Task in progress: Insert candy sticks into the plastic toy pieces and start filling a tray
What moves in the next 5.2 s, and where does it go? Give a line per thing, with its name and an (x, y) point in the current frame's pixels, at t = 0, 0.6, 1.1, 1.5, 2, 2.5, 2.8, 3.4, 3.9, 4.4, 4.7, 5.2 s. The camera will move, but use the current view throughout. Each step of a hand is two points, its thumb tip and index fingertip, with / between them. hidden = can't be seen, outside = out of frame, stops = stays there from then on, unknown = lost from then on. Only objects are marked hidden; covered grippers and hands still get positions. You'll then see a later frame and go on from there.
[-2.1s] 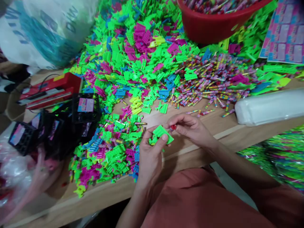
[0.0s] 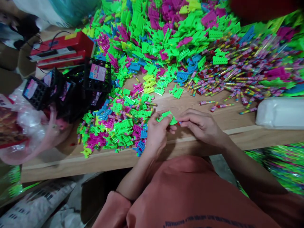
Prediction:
green plastic toy piece: (168, 118) (170, 119) (173, 125) (173, 126) (174, 127) (178, 131) (174, 130) (164, 127) stops
pink wrapped candy stick: (181, 123) (182, 124) (184, 130) (183, 131) (185, 130) (183, 130) hidden hidden hidden hidden hidden hidden
green plastic toy piece: (177, 92) (177, 92) (177, 92) (177, 92) (177, 92) (177, 92) (177, 92) (177, 92) (177, 90) (189, 103) (187, 106) (186, 109)
pink wrapped candy stick: hidden hidden hidden hidden hidden hidden hidden hidden (208, 106) (204, 113) (200, 112) (198, 112)
left hand: (175, 114)/(168, 111) (177, 116)/(170, 111) (175, 118)/(175, 116) (175, 119)/(174, 118) (176, 122)/(177, 119) (177, 125)/(179, 123) (177, 122)/(176, 121) (152, 88)/(147, 80) (178, 95)/(174, 88) (201, 105)/(184, 100) (197, 107)/(181, 103) (197, 108)/(182, 106)
right hand: (183, 123)/(175, 123) (182, 125)/(179, 124) (184, 131)/(173, 121) (186, 133)/(174, 125) (183, 132)/(174, 121) (183, 132)/(175, 128) (180, 128)/(172, 125) (199, 102)/(195, 104) (203, 111)/(204, 101) (201, 118)/(203, 112) (200, 116)/(198, 110) (198, 117)/(198, 112)

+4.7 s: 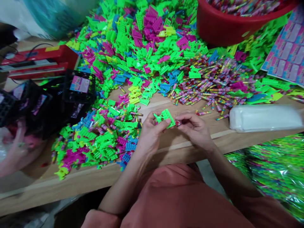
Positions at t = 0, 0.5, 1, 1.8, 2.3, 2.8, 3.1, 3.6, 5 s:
green plastic toy piece: (166, 118) (165, 121) (160, 119) (162, 126) (163, 131) (163, 134) (162, 137) hidden hidden
pink wrapped candy stick: (179, 123) (177, 123) (174, 125) (174, 130) (173, 133) (171, 134) (169, 136) hidden hidden
blue plastic toy piece: (165, 88) (165, 88) (165, 88) (165, 88) (165, 88) (165, 88) (165, 88) (165, 88) (166, 109)
left hand: (174, 119)/(162, 115) (173, 120)/(162, 117) (167, 118)/(158, 116) (169, 125)/(162, 121) (168, 126)/(164, 125) (169, 131)/(164, 129) (170, 135)/(164, 133) (119, 99)/(112, 86) (171, 111)/(166, 108)
right hand: (179, 127)/(177, 121) (176, 128)/(176, 123) (172, 129)/(168, 123) (172, 133)/(165, 128) (172, 135)/(165, 128) (171, 135)/(166, 133) (168, 138)/(163, 136) (186, 97)/(181, 97) (181, 108)/(177, 105)

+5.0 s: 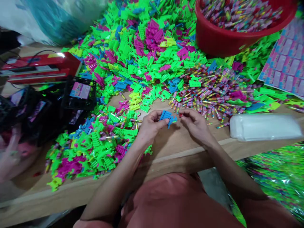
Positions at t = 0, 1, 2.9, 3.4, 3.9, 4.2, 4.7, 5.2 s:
blue plastic toy piece: (168, 118) (163, 128) hidden hidden hidden hidden hidden hidden
pink wrapped candy stick: (181, 115) (174, 127) hidden hidden hidden hidden hidden hidden
green plastic toy piece: (165, 95) (165, 95) (165, 95) (165, 94) (167, 113) (170, 117) (168, 122) (168, 125)
pink wrapped candy stick: hidden hidden hidden (184, 113) (181, 116) (180, 122) (179, 126) (177, 125)
left hand: (172, 120)/(167, 116) (171, 127)/(161, 124) (144, 107)/(141, 104) (167, 101)/(164, 95) (169, 117)/(166, 117) (178, 120)/(171, 114) (179, 125)/(169, 117) (178, 127)/(168, 120)
right hand: (182, 117)/(178, 114) (175, 127)/(171, 122) (188, 108)/(187, 110) (185, 114)/(184, 114) (182, 118)/(180, 114) (181, 123)/(178, 119) (180, 128)/(177, 123) (177, 128)/(176, 123)

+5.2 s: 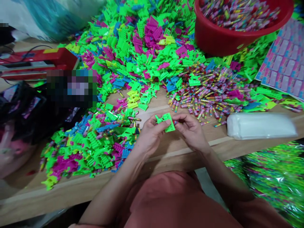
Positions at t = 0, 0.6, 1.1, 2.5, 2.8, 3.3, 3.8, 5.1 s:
green plastic toy piece: (166, 122) (166, 126) (165, 127) (157, 128) (156, 130) (155, 130) (159, 134) hidden
pink wrapped candy stick: (175, 122) (175, 128) (173, 130) (170, 133) (168, 135) (166, 134) (169, 137) hidden
left hand: (176, 123)/(166, 117) (177, 127)/(169, 125) (173, 127)/(167, 126) (165, 125)/(157, 122) (164, 125)/(156, 124) (164, 125)/(156, 124) (166, 129)/(159, 130) (143, 107)/(147, 100)
right hand: (175, 125)/(174, 120) (176, 129)/(175, 128) (176, 129)/(172, 131) (171, 132)/(165, 132) (171, 135)/(160, 132) (167, 138)/(157, 130) (168, 140)/(159, 135) (189, 128)/(186, 126)

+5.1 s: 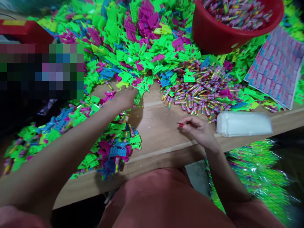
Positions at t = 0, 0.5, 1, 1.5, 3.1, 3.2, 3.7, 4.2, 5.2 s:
green plastic toy piece: (139, 96) (139, 91) (160, 115) (160, 122) (154, 126) (155, 127) (152, 126) hidden hidden
pink wrapped candy stick: (181, 125) (177, 127) (172, 126) (171, 120) (165, 128) (165, 128) (159, 131) hidden hidden
green plastic toy piece: hidden hidden (138, 92) (138, 92) (138, 92) (138, 92) (138, 92) (138, 92) (147, 90)
left hand: (134, 102)/(139, 94) (137, 96)/(132, 97) (168, 121)/(157, 119) (168, 128)/(161, 123) (165, 126)/(155, 121) (165, 127)/(157, 123) (157, 128)/(150, 129) (134, 92)/(130, 84) (145, 96)/(149, 95)
right hand: (182, 126)/(179, 123) (177, 128)/(176, 125) (171, 131)/(170, 124) (169, 123)/(169, 118) (166, 127)/(163, 125) (166, 128)/(163, 127) (163, 131)/(158, 130) (189, 108)/(183, 109) (176, 112)/(173, 111)

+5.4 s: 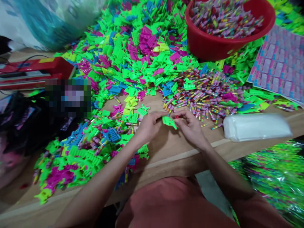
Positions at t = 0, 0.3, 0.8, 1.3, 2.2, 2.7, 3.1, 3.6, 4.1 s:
green plastic toy piece: (169, 122) (169, 124) (159, 126) (160, 129) (158, 131) (158, 133) (157, 136) (158, 138) (159, 144)
pink wrapped candy stick: (177, 117) (175, 121) (171, 126) (172, 130) (171, 133) (172, 136) (169, 140) (168, 139) (166, 143)
left hand: (160, 120)/(168, 115) (177, 135)/(170, 116) (167, 127)/(161, 122) (169, 128)/(161, 125) (167, 128)/(155, 126) (166, 132)/(157, 128) (163, 130)/(158, 130) (164, 133)/(159, 132) (165, 139)/(161, 139)
right hand: (176, 119)/(176, 117) (173, 124)/(173, 121) (172, 129)/(170, 125) (170, 134)/(168, 128) (171, 136)/(165, 131) (170, 138)/(165, 133) (168, 141)/(159, 135) (168, 141)/(159, 133) (169, 144)/(158, 142)

